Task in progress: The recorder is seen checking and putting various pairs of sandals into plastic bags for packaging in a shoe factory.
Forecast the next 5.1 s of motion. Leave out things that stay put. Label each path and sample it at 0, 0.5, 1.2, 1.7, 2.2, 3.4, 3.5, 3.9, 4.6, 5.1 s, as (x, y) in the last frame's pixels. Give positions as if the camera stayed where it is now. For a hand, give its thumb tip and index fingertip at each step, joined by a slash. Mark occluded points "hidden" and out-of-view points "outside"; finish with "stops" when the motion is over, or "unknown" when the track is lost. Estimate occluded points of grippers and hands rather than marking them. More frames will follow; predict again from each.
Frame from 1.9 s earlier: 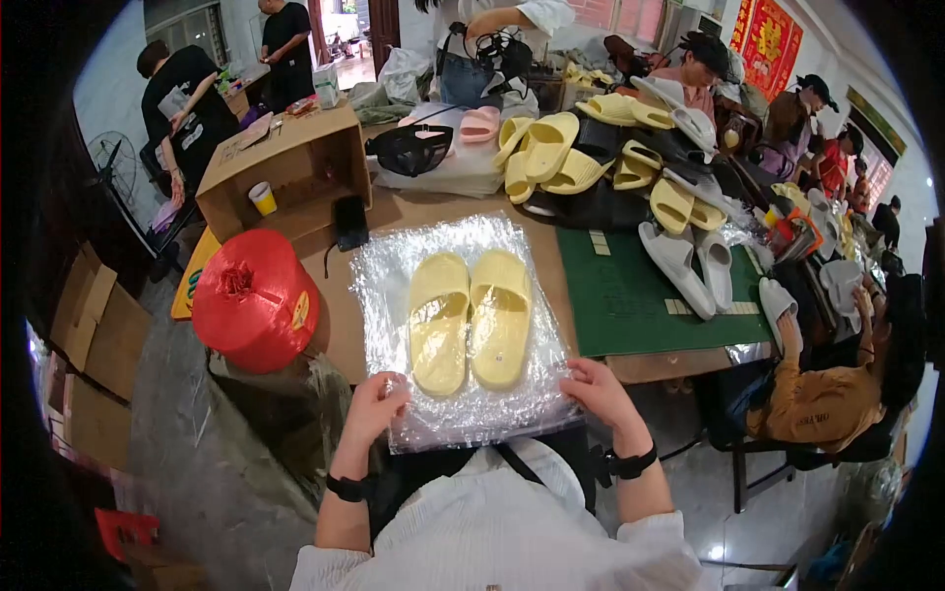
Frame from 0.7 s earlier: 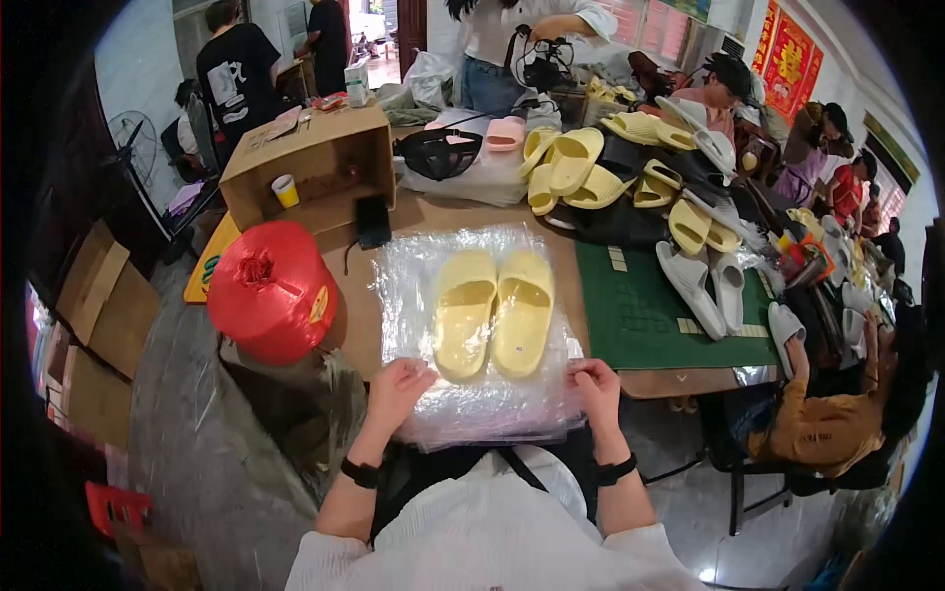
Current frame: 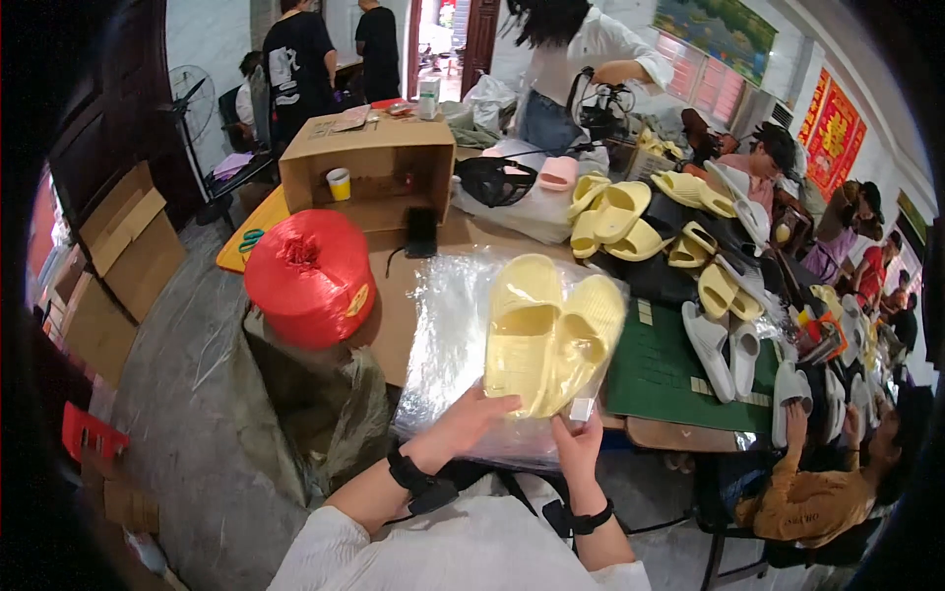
bagged pair of yellow sandals: (549, 337) (322, 387) (290, 399) hidden hidden hidden hidden hidden hidden hidden
pair of light grey sandals: hidden hidden (666, 381) (666, 381) (670, 376) (651, 390) (659, 400) (656, 433) (646, 437) (575, 451)
left hand: (517, 402)/(520, 373) (292, 464)/(286, 435) (285, 404)/(302, 412) (375, 402)/(370, 380) (495, 442)/(505, 393) (491, 444)/(499, 386) (498, 446)/(504, 384) (512, 437)/(521, 393) (496, 373)/(512, 372) (520, 398)/(532, 383)
right hand: (553, 416)/(568, 397) (554, 422)/(568, 400) (547, 429)/(557, 413) (532, 429)/(544, 412) (679, 384)/(692, 374) (663, 393)/(664, 395) (669, 406)/(667, 401) (668, 437)/(669, 422) (646, 454)/(659, 430) (576, 468)/(588, 459)

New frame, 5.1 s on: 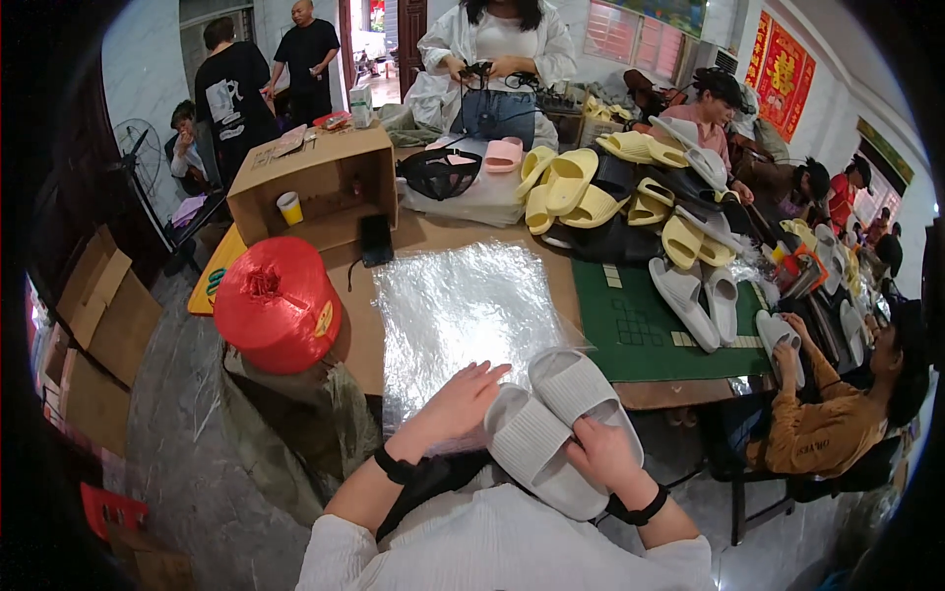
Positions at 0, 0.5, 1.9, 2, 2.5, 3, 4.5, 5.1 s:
pair of light grey sandals: (561, 428) (502, 364) (484, 336) (483, 337) (482, 328) (489, 330) (308, 407) (323, 443)
clear plastic bag: (472, 337) (487, 349) (483, 351) (481, 348) (485, 336) (478, 338) (312, 411) (326, 449)
left hand: (496, 386)/(506, 369) (531, 420)/(548, 391) (417, 413)/(422, 420) (409, 408)/(416, 413) (407, 389)/(408, 387) (449, 379)/(427, 363) (288, 477)/(282, 452) (309, 455)/(311, 451)
right hand: (567, 445)/(577, 434) (507, 397)/(502, 373) (576, 384)/(575, 389) (579, 375)/(577, 383) (581, 359)/(579, 360) (553, 379)/(574, 368) (520, 415)/(530, 374) (520, 416)/(527, 378)

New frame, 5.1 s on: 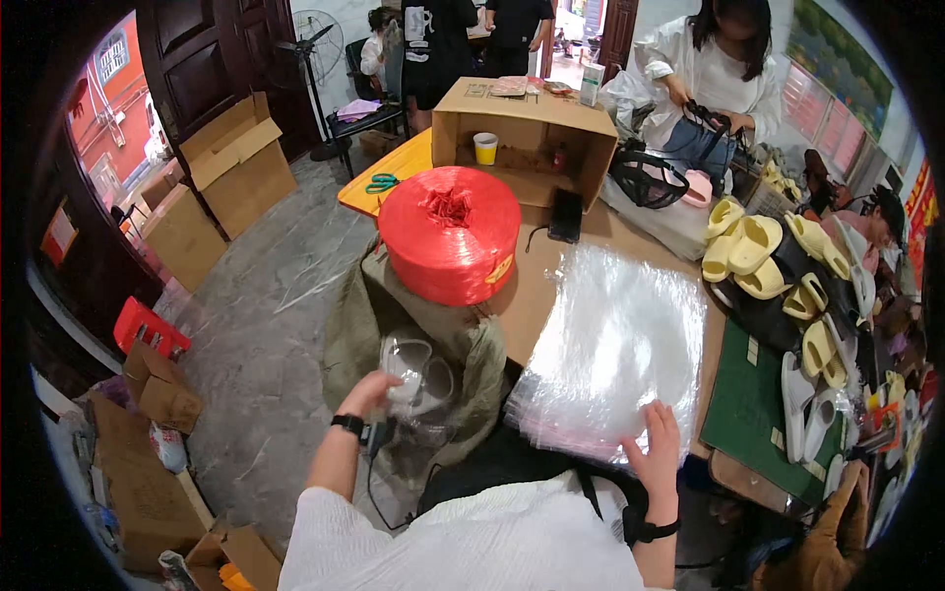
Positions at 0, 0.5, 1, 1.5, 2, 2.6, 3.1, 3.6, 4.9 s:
pair of light grey sandals: (808, 411) (808, 411) (808, 411) (808, 411) (800, 413) (746, 415) (742, 417) (739, 417) (643, 402)
left hand: (399, 383)/(401, 379) (439, 359)/(424, 361) (575, 390)/(583, 355) (588, 406)/(599, 372) (599, 410)/(610, 377) (602, 410)/(615, 377) (603, 411)/(614, 378) (603, 410)/(615, 378) (596, 414)/(608, 380)
right hand: (626, 442)/(650, 411) (625, 446)/(653, 420) (605, 433)/(631, 405) (710, 401)/(722, 390) (774, 413)/(781, 414) (706, 408)/(709, 411) (747, 403)/(754, 405) (759, 409)/(771, 406) (634, 398)/(642, 407)

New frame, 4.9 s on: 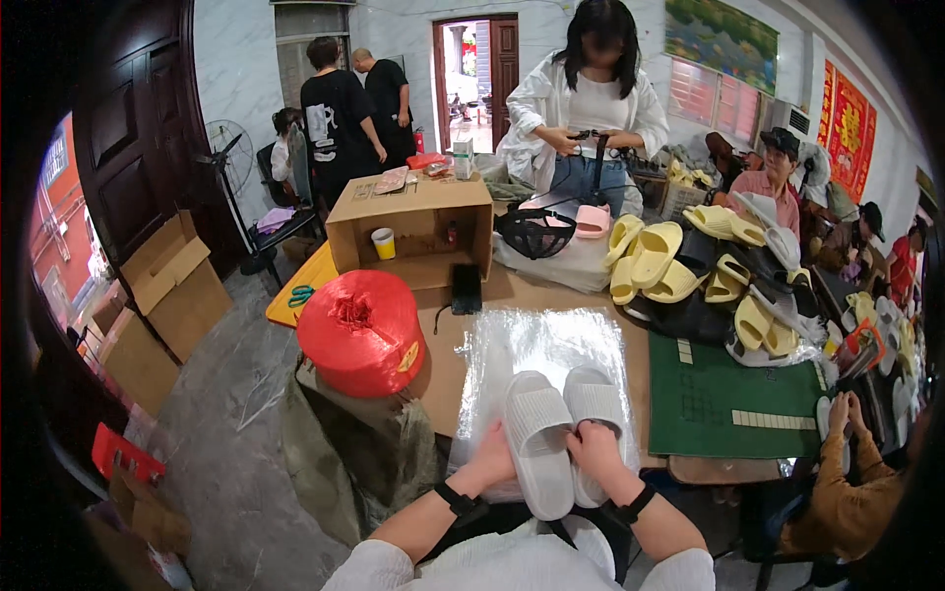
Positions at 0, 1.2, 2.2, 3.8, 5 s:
pair of light grey sandals: (564, 439) (680, 463) (636, 482) (589, 452) (550, 388)
left hand: (540, 460)/(542, 425) (532, 438)/(540, 426) (534, 440)/(534, 411) (571, 472)/(600, 453) (493, 442)/(480, 457)
right hand: (568, 435)/(581, 441) (691, 467)/(682, 475) (640, 498)/(652, 496) (590, 465)/(600, 461) (654, 428)/(639, 445)

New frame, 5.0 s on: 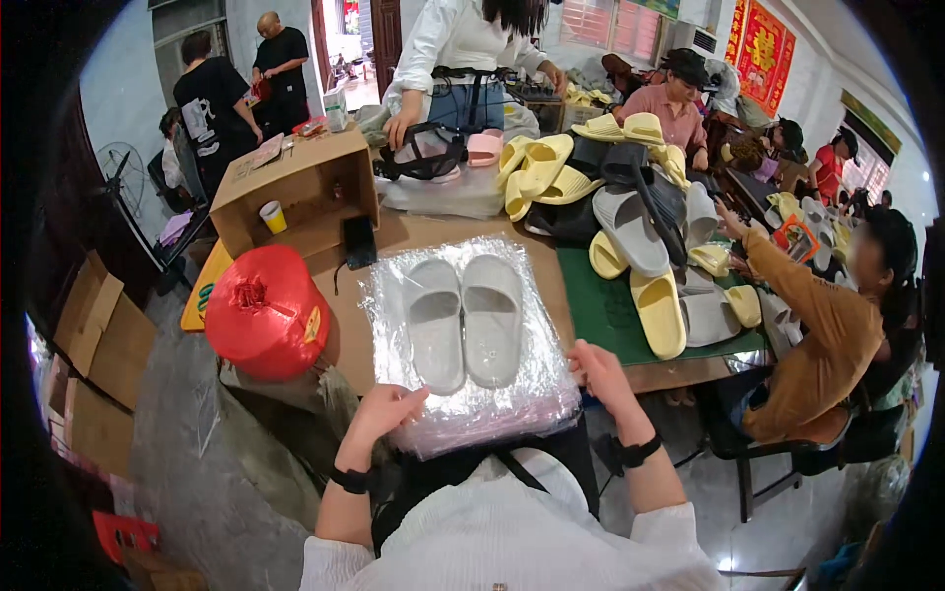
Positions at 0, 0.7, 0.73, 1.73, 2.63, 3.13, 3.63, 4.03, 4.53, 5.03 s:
pair of light grey sandals: (464, 322) (470, 314) (472, 315) (482, 300) (421, 331) (290, 496) (290, 443) (267, 474) hidden hidden
clear plastic bag: (468, 340) (469, 326) (469, 325) (471, 298) (420, 325) (292, 505) (290, 445) (267, 476) hidden hidden
left hand: (420, 391)/(412, 410) (386, 371)/(395, 365) (387, 373)/(394, 366) (453, 394)/(463, 381) (422, 422)/(428, 407) (263, 532)/(270, 523) (289, 444)/(291, 442) (263, 467)/(278, 473) (333, 502)/(329, 508) (468, 411)/(467, 373)
right hand: (581, 343)/(571, 363) (575, 329)/(568, 327) (575, 330)/(569, 327) (517, 391)/(536, 388) (489, 437)/(493, 409) (517, 399)/(524, 366) (515, 403)/(519, 369) unknown

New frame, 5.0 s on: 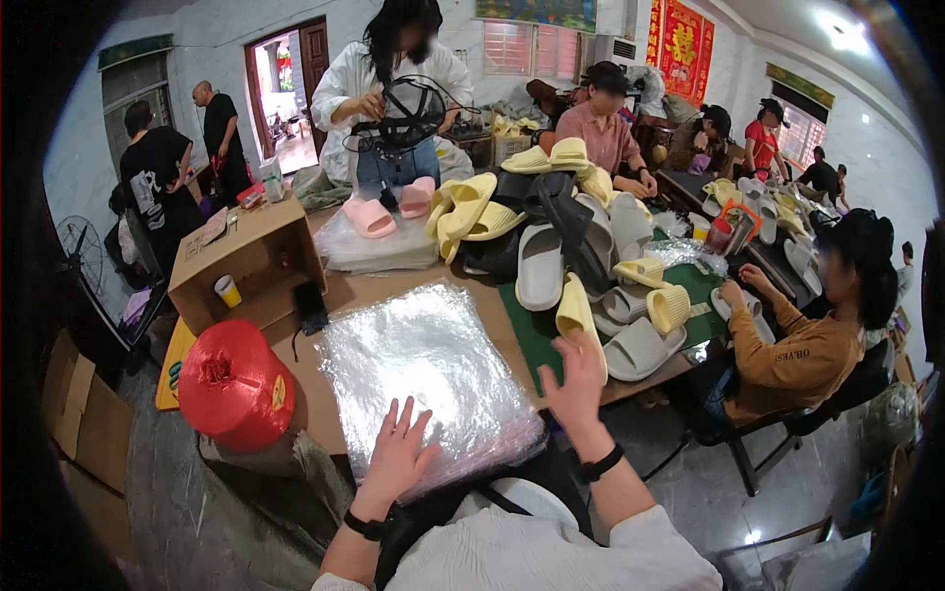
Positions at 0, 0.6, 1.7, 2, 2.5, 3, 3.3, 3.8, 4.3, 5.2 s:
pair of yellow ribbed sandals: (577, 318) (594, 295) (493, 279) (498, 313) (487, 316) (427, 359) (405, 397) (418, 386) (412, 394) (540, 368)
right hand: (546, 369)/(561, 338) (637, 321)/(646, 298) (580, 323)/(580, 293) (570, 315)/(575, 287) (548, 328)/(548, 301) (470, 379)/(465, 341) (425, 465)/(400, 437) (428, 439)/(426, 418) (409, 405)/(432, 378) (539, 365)/(532, 357)

